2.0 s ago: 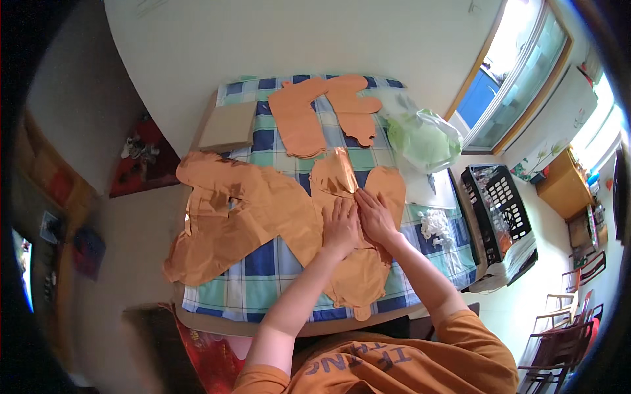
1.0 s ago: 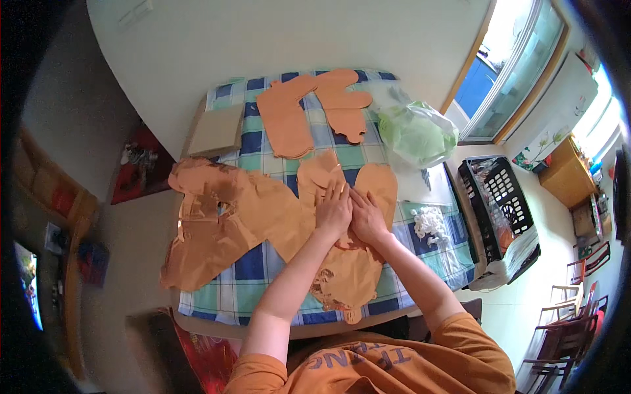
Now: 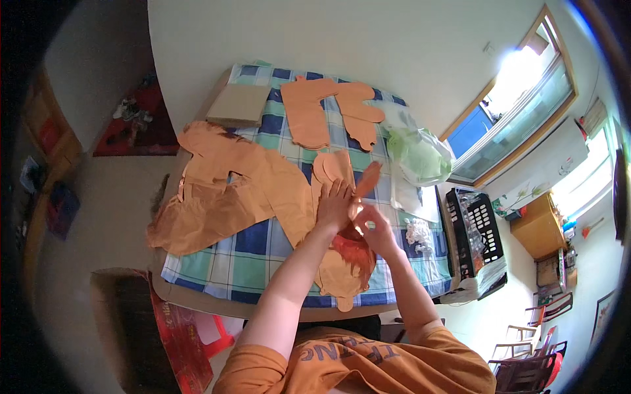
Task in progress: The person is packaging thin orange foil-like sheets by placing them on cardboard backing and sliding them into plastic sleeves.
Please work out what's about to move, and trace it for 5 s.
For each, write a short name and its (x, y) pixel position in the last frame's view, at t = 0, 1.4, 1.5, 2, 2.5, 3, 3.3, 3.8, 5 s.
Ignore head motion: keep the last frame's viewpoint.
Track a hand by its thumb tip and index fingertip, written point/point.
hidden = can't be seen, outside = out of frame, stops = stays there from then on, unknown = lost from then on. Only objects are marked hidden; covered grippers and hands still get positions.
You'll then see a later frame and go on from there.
right hand: (360, 222)/(359, 205) (367, 221)/(362, 203) (369, 220)/(366, 202) (362, 222)/(357, 205) (363, 223)/(357, 205) (357, 212)/(353, 195) (365, 229)/(359, 217) (370, 282)/(361, 269) (386, 263)/(379, 246)

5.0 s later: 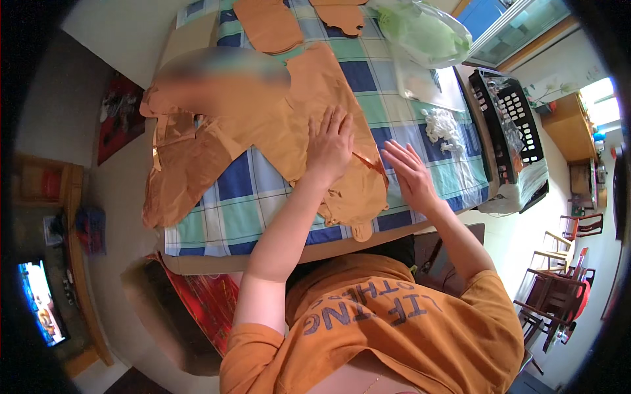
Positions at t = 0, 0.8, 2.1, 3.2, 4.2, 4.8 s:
left hand: (352, 136)/(348, 116) (348, 137)/(347, 114) (304, 62)/(298, 59) (323, 92)/(321, 71) (295, 104)/(282, 85) (278, 92)/(282, 85)
right hand: (403, 170)/(388, 150) (353, 105)/(344, 88) (340, 114)/(334, 92) (335, 109)/(335, 93) stops

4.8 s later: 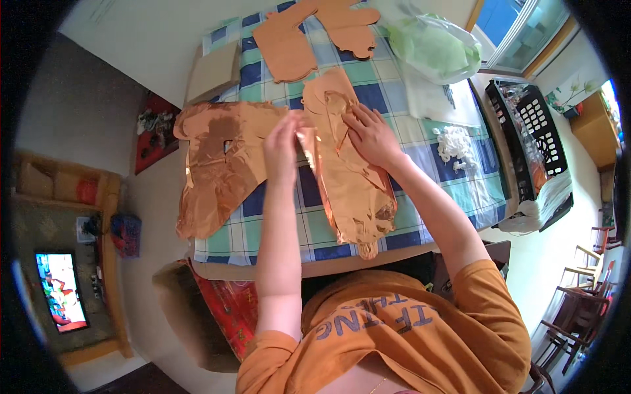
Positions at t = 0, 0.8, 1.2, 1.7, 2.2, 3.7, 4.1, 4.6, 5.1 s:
left hand: (291, 121)/(296, 113) (340, 135)/(329, 114) (344, 142)/(331, 122) (337, 144)/(318, 124) (332, 224)/(336, 191) (329, 146)/(315, 125) (331, 182)/(325, 158) (330, 193)/(327, 169) (327, 238)/(331, 214)
right hand: (351, 131)/(346, 115) (352, 133)/(348, 115) (354, 125)/(353, 103) (348, 137)/(345, 118) stops

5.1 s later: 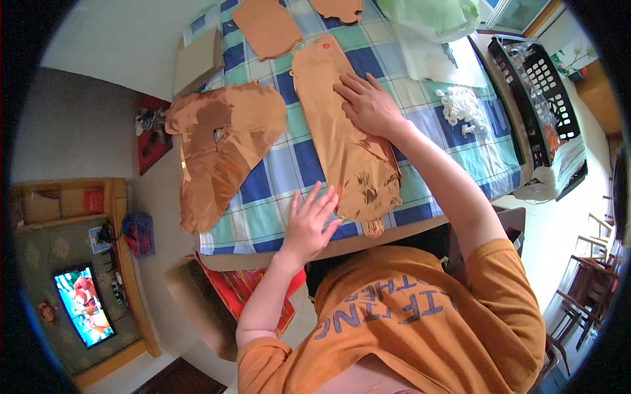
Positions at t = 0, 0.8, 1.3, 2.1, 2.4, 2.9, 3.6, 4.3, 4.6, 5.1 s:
orange foil letter balloon with red dot: (345, 129) (350, 129) (354, 127) (353, 128) (353, 129) (352, 128) (355, 127) (367, 130) (365, 137) (369, 131)
cardboard backing sheet with hang slot: (198, 59) (198, 59) (198, 59) (198, 59) (198, 59) (198, 59) (198, 59) (198, 59) (199, 61) (212, 60)
left hand: (332, 217)/(334, 191) (349, 122)/(336, 99) (352, 124)/(339, 99) (351, 121)/(339, 98) (350, 119)/(337, 96) (350, 118)/(337, 95) (350, 117)/(337, 94) (361, 126)/(349, 105) (361, 122)/(350, 96) (362, 127)/(350, 109)
right hand: (346, 103)/(339, 85) (351, 95)/(342, 76) (337, 52)/(330, 39) (373, 201)/(353, 188) (377, 216)/(357, 198) (399, 169)/(384, 150) (406, 216)/(389, 205) (233, 73)/(222, 64) (229, 68)/(212, 63) (232, 52)/(238, 45)

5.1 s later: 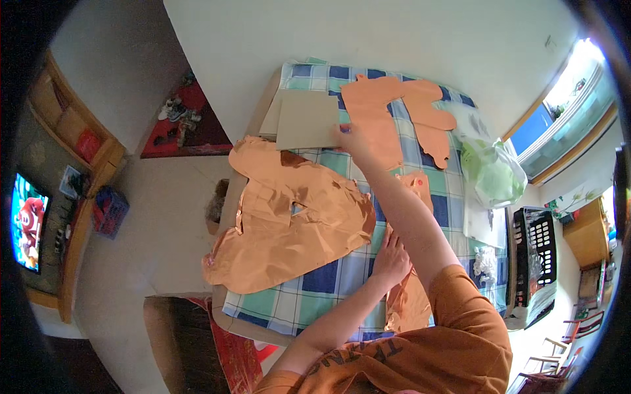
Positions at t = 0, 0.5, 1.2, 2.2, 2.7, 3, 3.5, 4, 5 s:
cardboard backing sheet with hang slot: (307, 121) (345, 126) (439, 307) (359, 304) (345, 291) (347, 293) (362, 316) (368, 321) (414, 274)
left hand: (412, 256)/(407, 237) (417, 249)/(413, 229) (404, 326)/(405, 301) (331, 322)/(316, 295) (317, 307)/(310, 289) (309, 304)/(308, 292) (326, 307)/(327, 302) (316, 320)/(321, 319) (357, 294)/(367, 279)
right hand: (333, 130)/(337, 125) (384, 132)/(378, 128) (448, 308)/(445, 287) (382, 313)/(383, 296) (364, 302)/(364, 285) (370, 306)/(368, 293) (391, 328)/(390, 315) (400, 322)/(395, 298) (429, 298)/(432, 274)

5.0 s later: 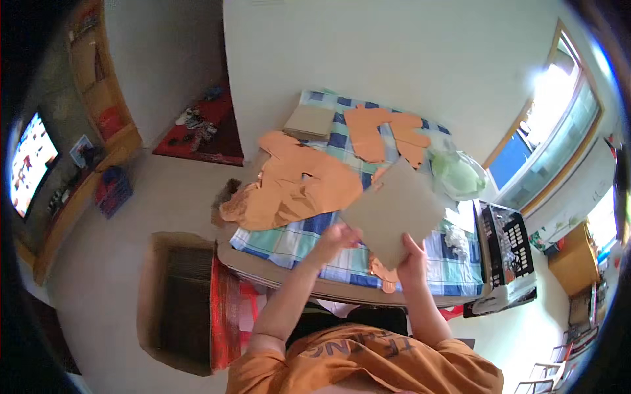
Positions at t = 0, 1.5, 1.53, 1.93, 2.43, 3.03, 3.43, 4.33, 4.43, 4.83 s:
cardboard backing sheet with hang slot: (393, 212) (382, 173) (379, 172) (330, 123) (320, 122) stops
bunch of cardboard backing sheets: (310, 121) (312, 119) (311, 118) (281, 55) (315, 118) (355, 226) (361, 220) (380, 229) stops
left hand: (351, 221)/(358, 220) (309, 133)/(310, 132) (308, 132)/(309, 131) (266, 72)/(263, 66) (306, 147)/(309, 133) (333, 228)/(324, 211) (326, 229)/(329, 216) (346, 232)/(348, 228) (347, 232)/(350, 230) (349, 239)/(352, 234)
right hand: (407, 237)/(408, 223) (409, 177)/(406, 174) (406, 175)/(403, 172) (353, 131)/(349, 130) (359, 129)/(340, 131) (368, 249)/(372, 231) (377, 238)/(378, 225) (398, 245)/(400, 226) (399, 244)/(398, 228) (401, 246)/(397, 235)

